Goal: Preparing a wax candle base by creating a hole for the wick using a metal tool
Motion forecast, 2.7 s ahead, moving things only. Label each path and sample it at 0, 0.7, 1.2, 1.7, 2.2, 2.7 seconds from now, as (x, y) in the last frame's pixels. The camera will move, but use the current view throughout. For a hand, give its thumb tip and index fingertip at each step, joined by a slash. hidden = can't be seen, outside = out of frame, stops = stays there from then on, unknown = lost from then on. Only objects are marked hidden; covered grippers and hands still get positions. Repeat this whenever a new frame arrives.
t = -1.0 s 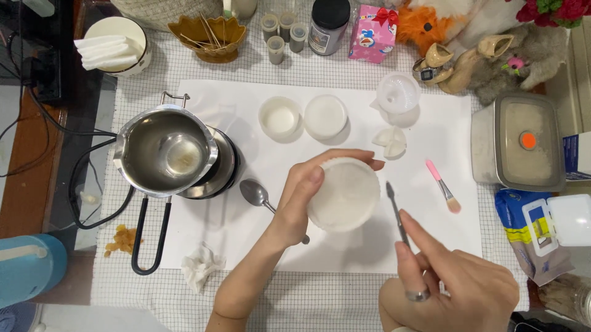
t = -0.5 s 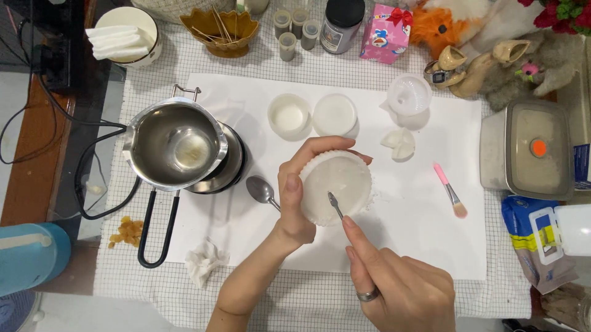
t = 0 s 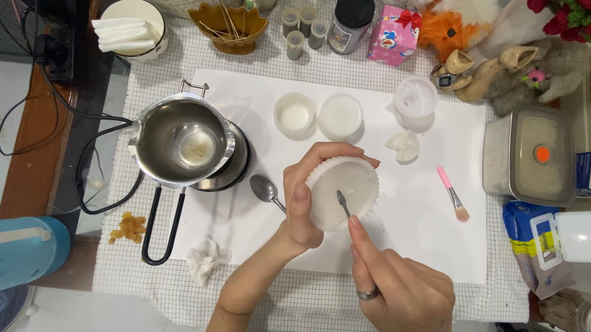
round white wax candle in ribbed mold: (343, 193) (357, 201) (345, 196) (344, 194) (340, 191) (340, 191)
slim metal carving tool: (349, 216) (359, 206) (347, 217) (345, 212) (340, 208) (339, 206)
left hand: (304, 186)/(357, 156) (323, 194)/(372, 167) (306, 187)/(358, 160) (307, 187)/(355, 157) (304, 185)/(349, 153) (304, 183)/(349, 152)
right hand: (366, 241)/(356, 224) (371, 231)/(364, 215) (365, 239)/(353, 224) (359, 235)/(350, 218) (352, 232)/(344, 216) (350, 229)/(344, 214)

